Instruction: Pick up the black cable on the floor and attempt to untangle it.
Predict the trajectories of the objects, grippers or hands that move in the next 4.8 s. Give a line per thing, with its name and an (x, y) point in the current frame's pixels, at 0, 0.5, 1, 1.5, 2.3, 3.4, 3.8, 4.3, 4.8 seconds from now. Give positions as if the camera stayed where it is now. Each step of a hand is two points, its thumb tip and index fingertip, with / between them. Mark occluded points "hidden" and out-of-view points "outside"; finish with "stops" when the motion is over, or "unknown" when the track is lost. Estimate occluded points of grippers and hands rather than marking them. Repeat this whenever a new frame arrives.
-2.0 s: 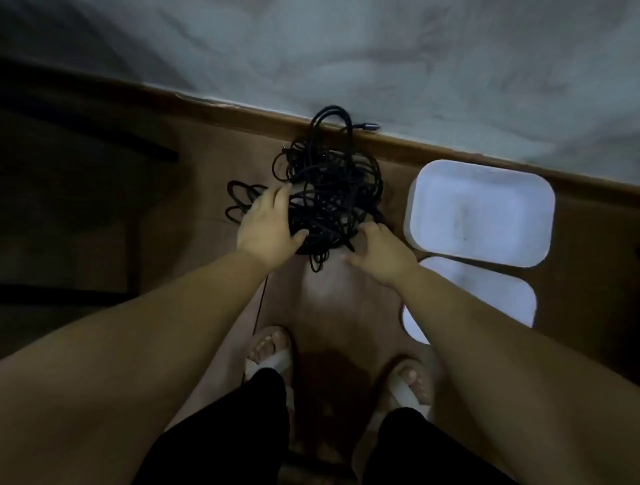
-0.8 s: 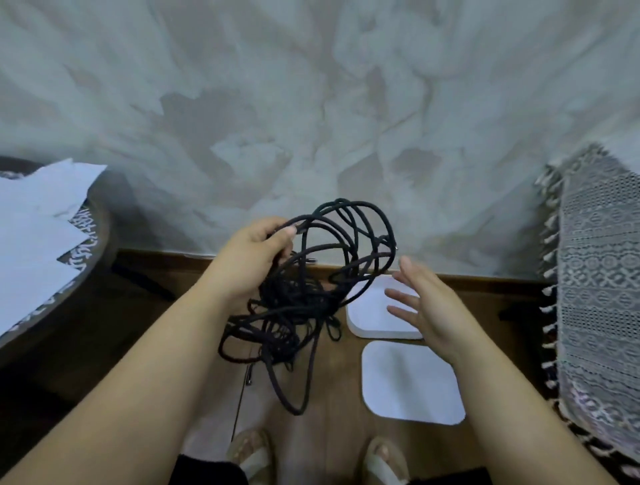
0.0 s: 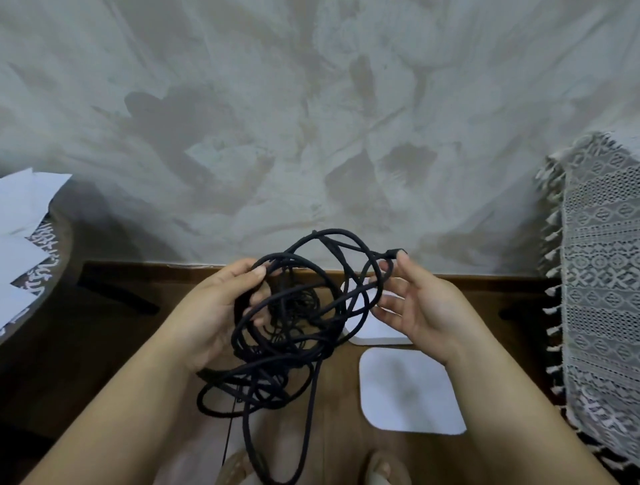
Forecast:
thick black cable: (295, 335) (299, 344) (296, 352) (297, 347) (297, 338) (302, 334) (284, 323) (297, 330) (301, 346)
left hand: (267, 271)/(283, 270) (286, 263)/(299, 288) (273, 258)/(287, 287) (267, 256)/(290, 280) (266, 256)/(289, 276) (248, 264)/(277, 277) (223, 265)/(252, 271) (246, 257)/(274, 269) (278, 267)/(305, 275)
right hand: (396, 250)/(372, 265) (388, 255)/(384, 261) (373, 254)/(368, 241) (351, 258)/(338, 265) (350, 279)/(340, 260) (352, 267)/(340, 273) (379, 260)/(369, 264) (349, 283)/(352, 266) (315, 288)/(306, 278)

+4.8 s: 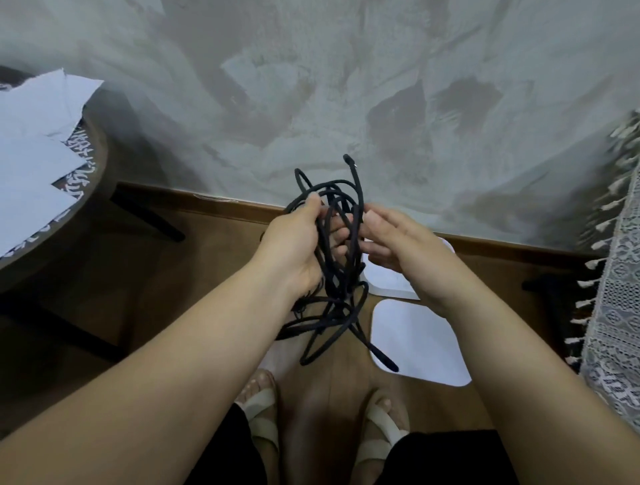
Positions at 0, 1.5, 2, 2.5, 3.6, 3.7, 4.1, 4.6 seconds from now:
thick black cable: (335, 275) (380, 247) (367, 267) (380, 286) (366, 255) (368, 258) (355, 274) (351, 255)
left hand: (317, 195)/(344, 206) (332, 215)/(343, 226) (314, 202)/(324, 205) (349, 258)/(362, 260) (359, 194)/(363, 229) (356, 199)/(362, 233) (354, 241)/(341, 258) (325, 216)/(319, 233)
right hand: (359, 216)/(350, 206) (425, 211)/(418, 202) (425, 206)/(416, 207) (412, 206)/(400, 210) (379, 247)/(381, 205) (380, 245)/(375, 210) (363, 247)/(384, 218) (379, 216)/(377, 218)

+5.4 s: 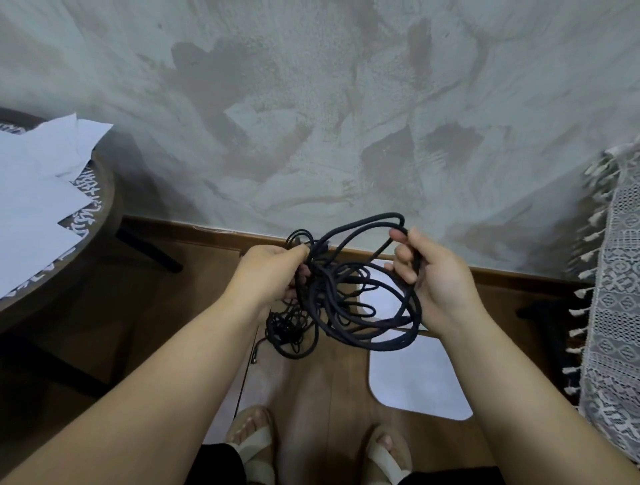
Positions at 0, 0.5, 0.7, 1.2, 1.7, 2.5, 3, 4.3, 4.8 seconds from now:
thick black cable: (345, 288) (341, 291) (333, 294) (324, 296) (307, 293) (347, 359) (356, 376) (361, 340) (345, 314)
left hand: (307, 250)/(312, 262) (298, 256)/(304, 260) (296, 251)/(304, 252) (303, 239)/(314, 245) (259, 240)/(266, 242) (311, 288)/(312, 277) (354, 263)/(361, 269) (338, 278)/(344, 294) (356, 279)/(364, 293)
right hand: (405, 230)/(385, 235) (419, 229)/(409, 229) (414, 249)/(412, 250) (411, 225)/(397, 227) (379, 258)/(369, 277) (379, 243)/(364, 255) (366, 262)/(369, 277) (381, 266)/(376, 281) (365, 265)/(344, 265)

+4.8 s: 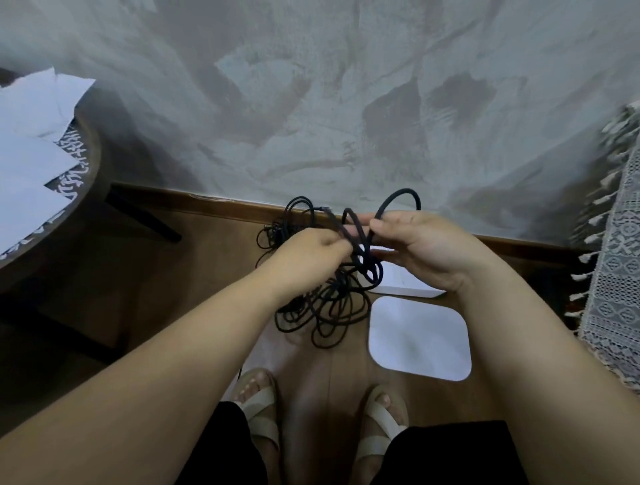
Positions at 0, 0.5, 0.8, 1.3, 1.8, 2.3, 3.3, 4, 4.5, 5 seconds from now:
thick black cable: (345, 275) (340, 289) (326, 279) (323, 268) (331, 285) (311, 295) (310, 301) (313, 301) (331, 294) (323, 297)
left hand: (357, 239)/(364, 254) (336, 222)/(351, 235) (296, 214)/(313, 217) (301, 226)/(307, 245) (311, 236)/(318, 236) (308, 227)/(324, 223) (300, 234)/(299, 246) (299, 218)/(308, 235) (354, 236)/(354, 243) (295, 222)/(305, 227)
right hand: (366, 225)/(344, 225) (363, 241)/(364, 239) (385, 213)/(387, 221) (399, 180)/(380, 196) (393, 187)/(401, 215) (356, 267)/(345, 290) (374, 234)/(368, 263) (392, 223)/(405, 245) (402, 225)/(418, 239) (380, 267)/(394, 283)

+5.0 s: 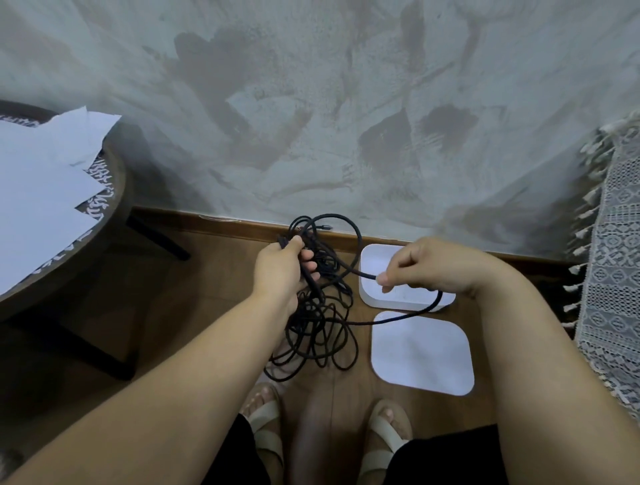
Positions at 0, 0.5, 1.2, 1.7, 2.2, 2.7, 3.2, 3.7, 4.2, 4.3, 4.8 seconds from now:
thick black cable: (322, 305) (334, 306) (352, 335) (351, 342) (339, 329) (392, 351) (328, 338) (379, 309) (331, 297) (331, 305) (343, 331)
left hand: (296, 238)/(306, 242) (333, 238)/(340, 249) (304, 253)/(310, 262) (361, 227)/(364, 257) (289, 162)/(320, 169) (375, 231)/(361, 243) (364, 220)/(377, 250) (302, 191)/(290, 221) (282, 169)/(286, 193) (276, 170)/(283, 194) (337, 206)/(345, 236)
right hand: (372, 276)/(386, 290) (389, 268)/(402, 286) (387, 229)/(391, 258) (401, 212)/(389, 228) (357, 248)/(354, 268) (344, 276)/(349, 288) (341, 317)/(333, 310) (357, 236)/(347, 259) (364, 264)/(353, 272) (360, 254)/(347, 262) (342, 279)/(332, 282)

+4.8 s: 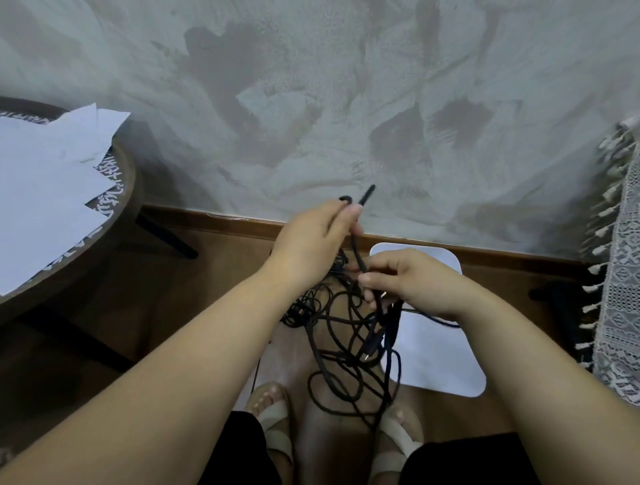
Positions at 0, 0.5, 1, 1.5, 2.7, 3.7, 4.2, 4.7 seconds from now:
thick black cable: (360, 330) (346, 320) (347, 284) (360, 283) (384, 290) (383, 244) (377, 252) (381, 235)
left hand: (355, 201)/(362, 233) (361, 198)/(344, 221) (334, 204)/(305, 230) (334, 237)/(304, 247) (338, 259)/(318, 258) (364, 245)/(368, 255) (354, 216)/(352, 233) (352, 234)/(344, 243)
right hand: (358, 277)/(348, 280) (370, 240)/(375, 246) (344, 276)/(352, 271) (370, 248)/(374, 253) (394, 235)/(384, 234) (389, 238)/(376, 227) (422, 221)/(402, 241) (431, 204)/(420, 206)

